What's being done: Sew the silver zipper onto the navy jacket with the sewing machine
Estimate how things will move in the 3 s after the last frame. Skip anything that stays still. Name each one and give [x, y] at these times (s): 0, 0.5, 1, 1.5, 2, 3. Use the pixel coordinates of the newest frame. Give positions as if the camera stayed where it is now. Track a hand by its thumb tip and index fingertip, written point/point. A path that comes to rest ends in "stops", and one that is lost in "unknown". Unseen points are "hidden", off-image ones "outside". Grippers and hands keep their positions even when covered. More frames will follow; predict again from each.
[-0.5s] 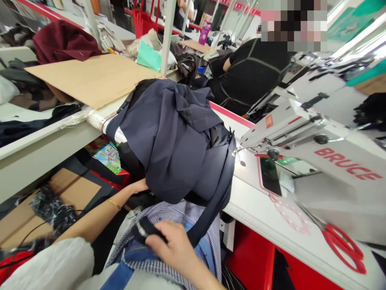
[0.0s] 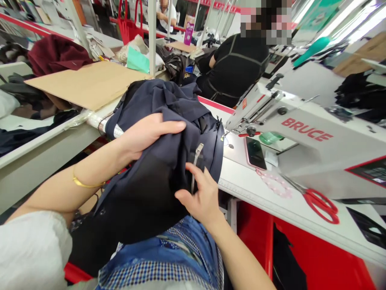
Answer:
navy jacket: [163, 153] [173, 129] [175, 129] [187, 128] [183, 144] [182, 143]
silver zipper: [196, 163] [205, 176] [208, 175] [213, 166] [218, 191] [177, 200]
left hand: [183, 127]/[190, 130] [174, 168]/[184, 152] [169, 159]/[186, 163] [165, 160]/[181, 157] [151, 174]/[165, 176] [160, 206]/[178, 206]
right hand: [178, 180]/[184, 164] [212, 143]/[210, 146] [216, 146]/[217, 145] [210, 186]/[202, 184] [217, 210]/[218, 206] [194, 222]/[186, 221]

